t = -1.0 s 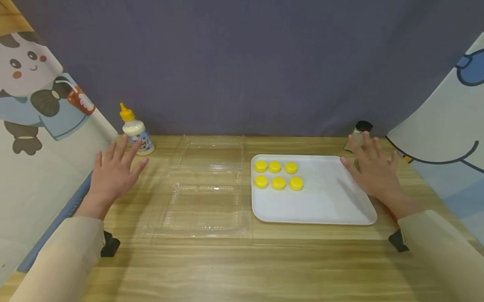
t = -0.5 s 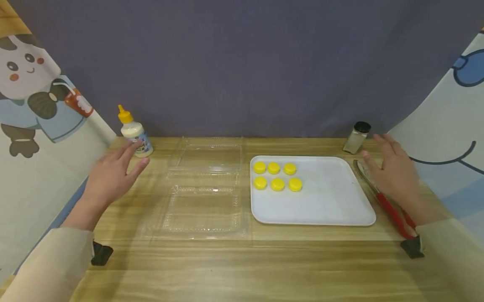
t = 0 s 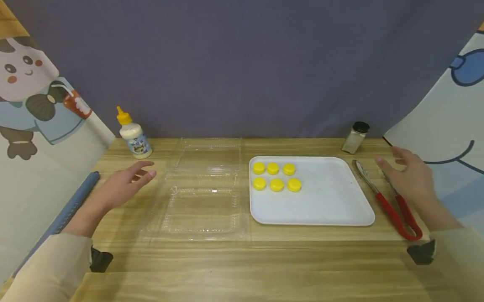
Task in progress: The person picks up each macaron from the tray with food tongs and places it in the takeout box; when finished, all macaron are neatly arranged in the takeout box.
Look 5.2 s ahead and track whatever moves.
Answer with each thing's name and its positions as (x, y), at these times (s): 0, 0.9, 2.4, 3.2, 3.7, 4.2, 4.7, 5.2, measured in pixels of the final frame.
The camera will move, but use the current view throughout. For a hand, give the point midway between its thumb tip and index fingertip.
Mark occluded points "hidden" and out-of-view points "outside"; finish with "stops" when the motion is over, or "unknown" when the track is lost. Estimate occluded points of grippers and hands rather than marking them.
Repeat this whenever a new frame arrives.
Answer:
red-handled metal tongs: (390, 198) (390, 198) (391, 196) (394, 180) (387, 180) (379, 176) (364, 176) (347, 183)
left hand: (154, 168) (161, 188) stops
right hand: (392, 152) (399, 179) (396, 190) (396, 177) (390, 177) (382, 174) (360, 177) (342, 186)

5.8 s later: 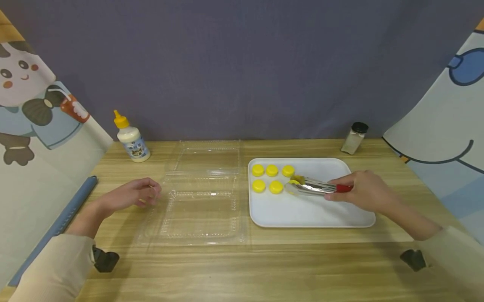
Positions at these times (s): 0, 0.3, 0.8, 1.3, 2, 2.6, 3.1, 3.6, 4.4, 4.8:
red-handled metal tongs: (335, 190) (335, 191) (336, 184) (322, 172) (268, 173) (232, 181) (216, 188) (211, 192) (233, 176) (263, 173)
yellow macaron: (294, 186) (294, 186) (293, 175) (277, 165) (226, 173) (192, 185) (179, 196) (178, 201) stops
right hand: (330, 193) (330, 194) (331, 187) (317, 175) (263, 177) (225, 186) (209, 194) (203, 197) (226, 179) (258, 176)

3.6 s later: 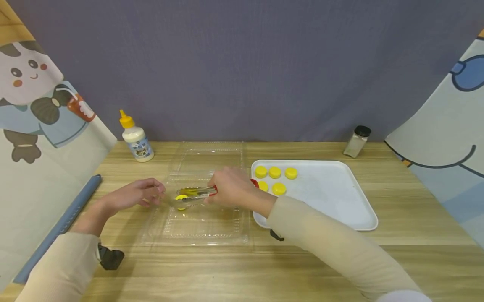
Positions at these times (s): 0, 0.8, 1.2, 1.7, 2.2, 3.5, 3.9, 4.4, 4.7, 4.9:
red-handled metal tongs: (215, 192) (237, 176) (267, 174) (304, 177) (319, 188) (319, 192) (320, 183) (306, 171) (284, 171) (269, 174)
yellow macaron: (279, 189) (279, 189) (279, 189) (279, 189) (279, 189) (280, 186) (279, 174) (263, 167) (242, 171) (228, 176)
right hand: (207, 197) (230, 180) (261, 177) (298, 181) (313, 189) (313, 194) (315, 184) (300, 174) (278, 174) (262, 178)

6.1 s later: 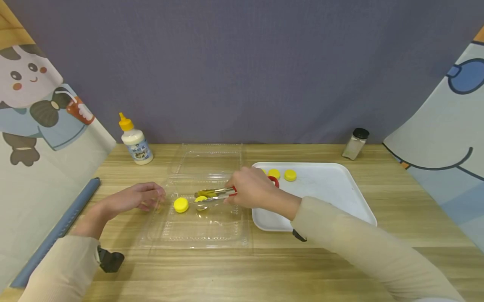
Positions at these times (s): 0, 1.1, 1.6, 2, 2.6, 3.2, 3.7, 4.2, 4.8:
red-handled metal tongs: (234, 192) (257, 178) (282, 174) (298, 179) (301, 189) (300, 192) (302, 188) (299, 176) (274, 180)
yellow macaron: (261, 190) (261, 190) (261, 190) (261, 190) (261, 190) (262, 187) (264, 181) (256, 171) (232, 181)
right hand: (226, 197) (250, 180) (275, 175) (293, 181) (297, 191) (295, 194) (298, 188) (293, 178) (267, 183)

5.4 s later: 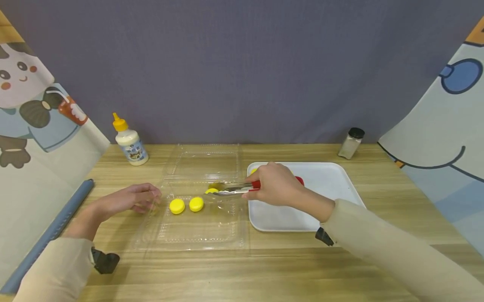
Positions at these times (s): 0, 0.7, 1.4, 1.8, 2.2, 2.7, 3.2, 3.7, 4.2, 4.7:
red-handled metal tongs: (252, 187) (247, 190) (252, 189) (266, 183) (289, 175) (313, 173) (318, 175) (321, 178) stops
yellow macaron: (212, 194) (212, 200) (215, 205) stops
right hand: (245, 192) (240, 197) (243, 194) (261, 185) (284, 176) (309, 173) (314, 177) (317, 179) stops

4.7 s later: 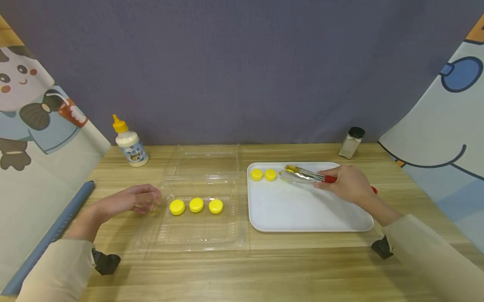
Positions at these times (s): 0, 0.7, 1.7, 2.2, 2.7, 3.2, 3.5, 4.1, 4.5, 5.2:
red-handled metal tongs: (324, 180) (318, 169) (246, 185) (218, 199) (207, 210) (204, 212) (207, 205) (244, 184) (272, 172) (308, 171)
yellow macaron: (289, 173) (280, 162) (204, 190) (177, 208) (172, 221) (168, 224) stops
right hand: (320, 180) (314, 170) (238, 189) (208, 205) (200, 215) (195, 218) (198, 208) (237, 187) (265, 173) (303, 172)

